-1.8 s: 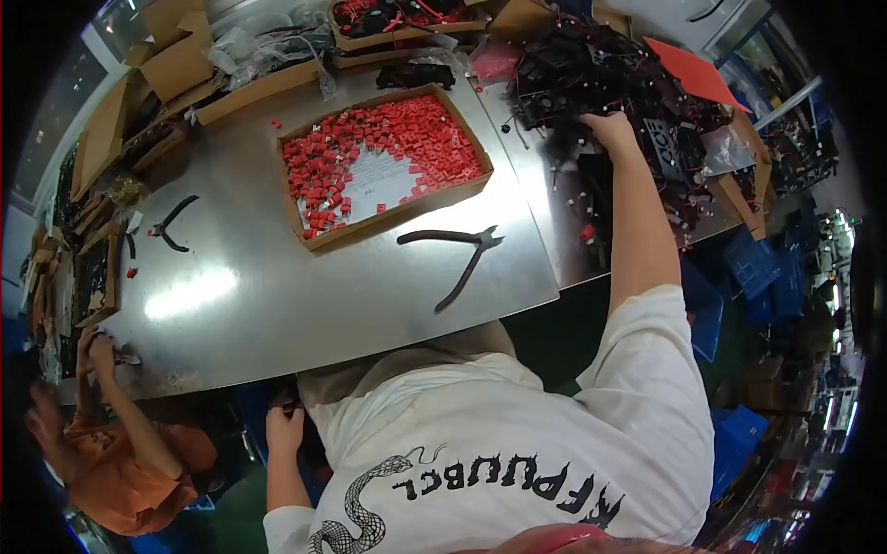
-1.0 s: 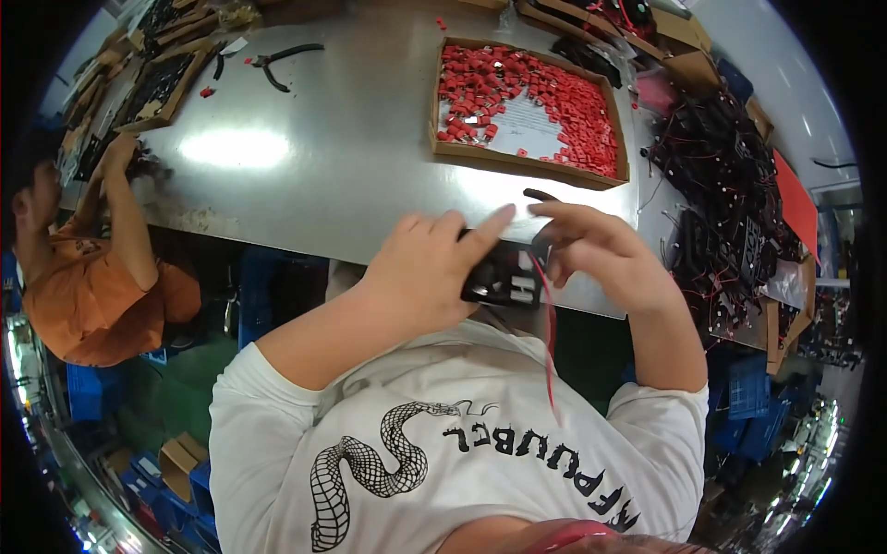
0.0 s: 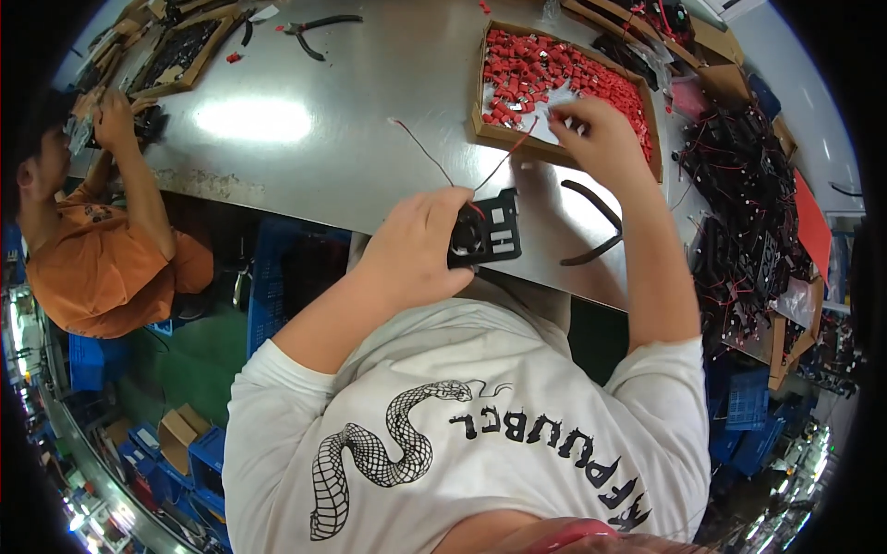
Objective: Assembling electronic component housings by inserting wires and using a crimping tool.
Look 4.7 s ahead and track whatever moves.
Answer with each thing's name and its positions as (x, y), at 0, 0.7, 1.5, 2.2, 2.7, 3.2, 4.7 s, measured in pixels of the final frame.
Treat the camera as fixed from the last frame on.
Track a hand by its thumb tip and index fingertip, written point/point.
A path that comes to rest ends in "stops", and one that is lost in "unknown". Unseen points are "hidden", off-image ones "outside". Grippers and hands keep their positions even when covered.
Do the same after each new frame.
black fan housing with wires: (478, 231) (498, 237) (505, 234) (506, 228) (508, 228) (503, 226) (519, 234)
small red connector: (570, 123) (518, 224) (518, 220) (521, 216) (524, 217) hidden hidden
left hand: (457, 263)/(468, 196) (500, 269)/(513, 202) (502, 264)/(513, 204) (505, 260)/(509, 201) (508, 261)/(512, 203) (503, 257)/(511, 198) (507, 259)/(521, 205)
right hand: (557, 127)/(555, 113) (530, 234)/(552, 230) (534, 227)/(533, 217) (593, 129)/(589, 120) (590, 130)/(592, 123) (540, 231)/(532, 220) (656, 210)/(577, 201)

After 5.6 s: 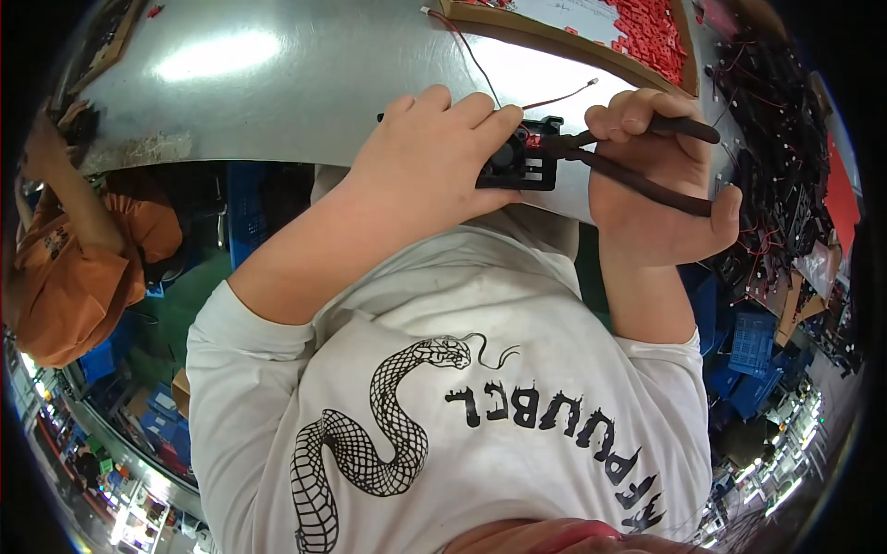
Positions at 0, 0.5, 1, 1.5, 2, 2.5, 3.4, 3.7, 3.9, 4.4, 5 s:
black fan housing with wires: (513, 155) (519, 157) (522, 164) (523, 171) (517, 172) (515, 179) (513, 170) (525, 173) (536, 178) (547, 187) (563, 193)
dark-handled pliers: (624, 157) (629, 160) (663, 196) (657, 160) (622, 167) (657, 216) (627, 196) (644, 176) (651, 185) (671, 248) (693, 249)
small red plastic cap: (532, 140) (538, 142) (542, 150) (543, 158) (538, 158) (537, 158) (535, 158) (546, 163) (556, 167) (568, 174) (581, 180)
left hand: (507, 194)/(507, 117) (509, 196)/(513, 119) (512, 197)/(527, 128) (507, 205)/(527, 136) (503, 205)/(520, 132) (503, 206)/(532, 144) (500, 206)/(519, 134) (510, 208)/(530, 138) (518, 210)/(540, 140) (531, 218)/(551, 152) (534, 224)/(572, 157)
right hand: (754, 234)/(663, 101) (762, 249)/(681, 107) (736, 240)/(636, 166) (787, 225)/(673, 83) (734, 284)/(626, 99) (736, 257)/(619, 238) (714, 295)/(658, 179) (760, 256)/(702, 122) (756, 258)/(717, 146) (721, 361)/(716, 220) (751, 343)/(707, 197)

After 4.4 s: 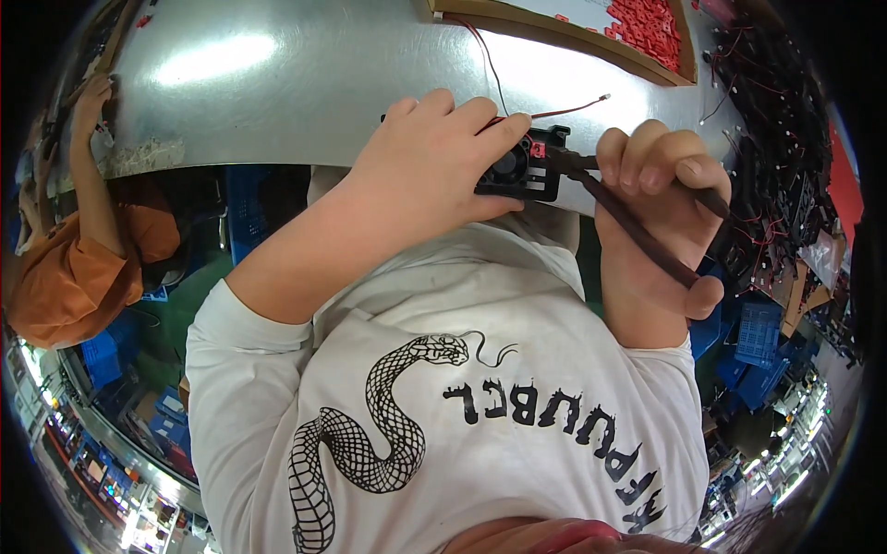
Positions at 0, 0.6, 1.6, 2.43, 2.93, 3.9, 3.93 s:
black fan housing with wires: (517, 165) (533, 170) (495, 155) (454, 179) (491, 171) (485, 161) (481, 160)
dark-handled pliers: (635, 202) (660, 200) (587, 132) (529, 136) (598, 157) (593, 155) (601, 162)
small red plastic cap: (538, 150) (552, 155) (512, 140) (513, 151) (513, 158) (506, 148) (503, 146)
left hand: (504, 199)/(518, 128) (507, 204)/(540, 131) (480, 189)/(498, 116) (462, 203)/(490, 150) (464, 204)/(500, 129) (467, 199)/(492, 125) (462, 197)/(487, 122)
right hand: (716, 341)/(691, 173) (750, 318)/(677, 147) (725, 200)/(603, 91) (610, 128)/(503, 214) (744, 288)/(662, 103) (738, 207)/(661, 118) (736, 253)/(679, 145)

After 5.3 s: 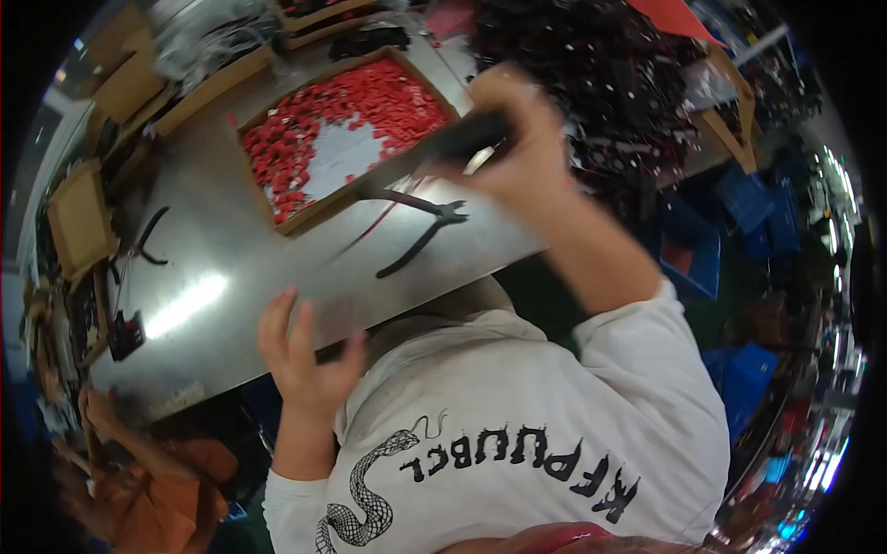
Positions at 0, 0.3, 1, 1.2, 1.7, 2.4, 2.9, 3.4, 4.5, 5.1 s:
black fan housing with wires: (457, 143) (367, 326) (306, 318) (303, 315) (319, 303) (313, 279) (349, 298) (347, 299) (331, 299) (337, 292)
black fan housing with wires: hidden (547, 266) (528, 140) (506, 139) hidden hidden (503, 167) stops
small red connector: hidden hidden hidden hidden hidden (349, 128) (366, 272) (361, 271) hidden (352, 265)
left hand: (342, 323)/(312, 287) (374, 338)/(334, 286) (315, 342)/(269, 296) (300, 344)/(265, 295) (339, 322)/(303, 281) (330, 301)/(281, 267) (366, 331)/(309, 278) (367, 334)/(309, 274) (353, 328)/(306, 273) (356, 328)/(304, 266)
right hand: (426, 159)/(464, 110) (517, 292)/(559, 242) (534, 138)/(549, 110) (516, 122)/(523, 102) (358, 106)/(343, 104) (353, 130)/(351, 118) (382, 271)/(369, 260) (377, 271)/(387, 258) (361, 275)/(350, 269) (374, 264)/(381, 251)

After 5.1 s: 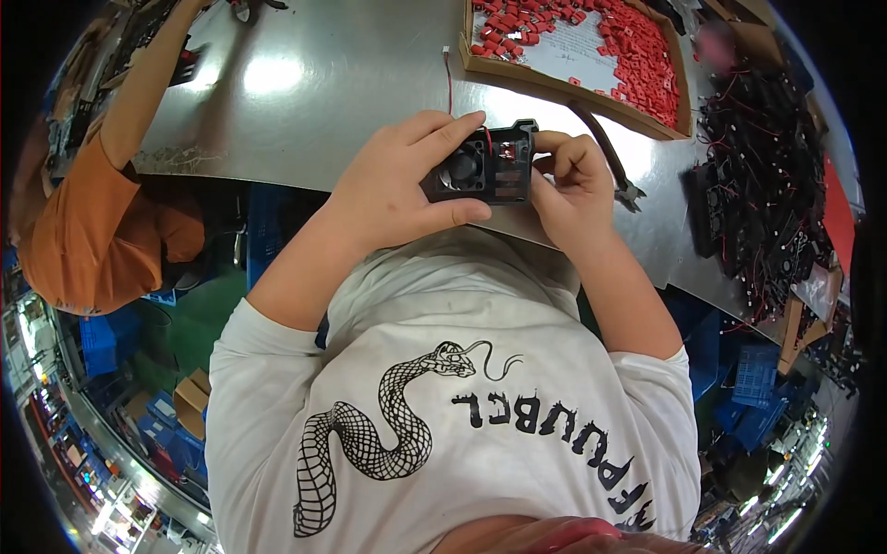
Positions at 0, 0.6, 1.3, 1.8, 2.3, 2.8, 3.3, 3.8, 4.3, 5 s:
dark-handled pliers: (614, 169) (614, 169) (614, 169) (614, 169) (614, 169) (614, 169) (614, 169) (586, 126) (651, 163) (624, 161)
black fan housing with wires: (481, 166) (468, 166) (475, 166) (474, 174) (499, 183) (507, 182) (506, 183) (482, 175) (512, 182) (509, 184)
small red connector: (507, 152) (492, 156) (495, 153) (506, 159) (516, 165) (526, 171) hidden hidden hidden hidden
small red plastic cap: hidden hidden hidden hidden hidden hidden (530, 169) (503, 162) (534, 171) (530, 171)
left hand: (486, 219)/(477, 116) (472, 207)/(469, 127) (475, 201)/(474, 127) (475, 207)/(474, 135) (493, 219)/(500, 147) (506, 219)/(502, 147) (503, 220)/(505, 148) (476, 212)/(479, 140) (504, 214)/(511, 147) (498, 217)/(509, 150)
right hand: (525, 169)/(552, 166) (514, 172)/(533, 161) (511, 163)/(513, 152) (510, 169)/(512, 160) (541, 168)/(543, 148) (618, 82)/(621, 73) (544, 180)/(541, 166) (557, 177)/(603, 115) (722, 149)/(663, 114) (754, 148)/(698, 160)

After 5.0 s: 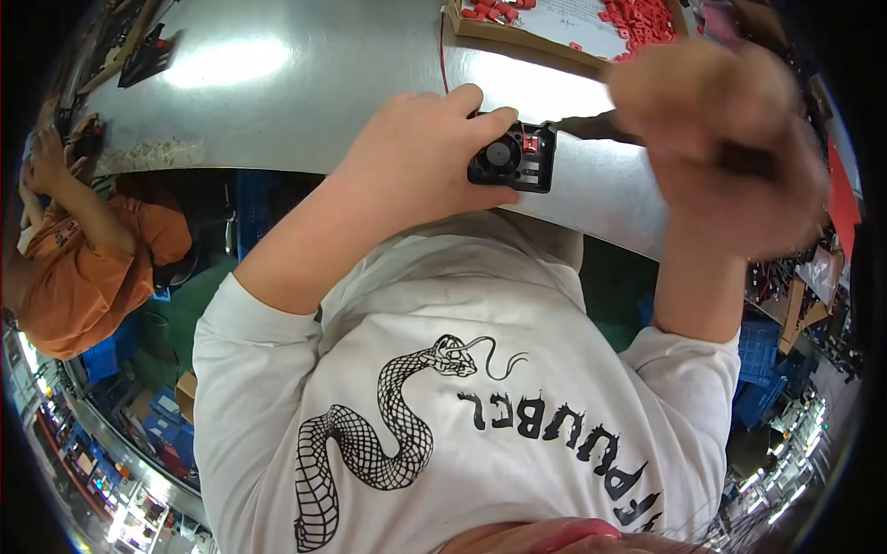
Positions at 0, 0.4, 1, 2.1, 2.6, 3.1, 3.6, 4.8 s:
dark-handled pliers: (644, 136) (602, 123) (603, 139) (585, 132) (607, 148) (602, 148) (608, 152) (599, 153)
left hand: (498, 192)/(508, 121) (489, 193)/(498, 126) (489, 190)/(493, 123) stops
right hand: (788, 138)/(734, 144) (653, 86)/(568, 94) (671, 115)/(578, 113) (631, 121)/(560, 109) (733, 183)/(680, 98) (722, 179)/(666, 93) (729, 188)/(677, 103) (716, 173)/(664, 120)

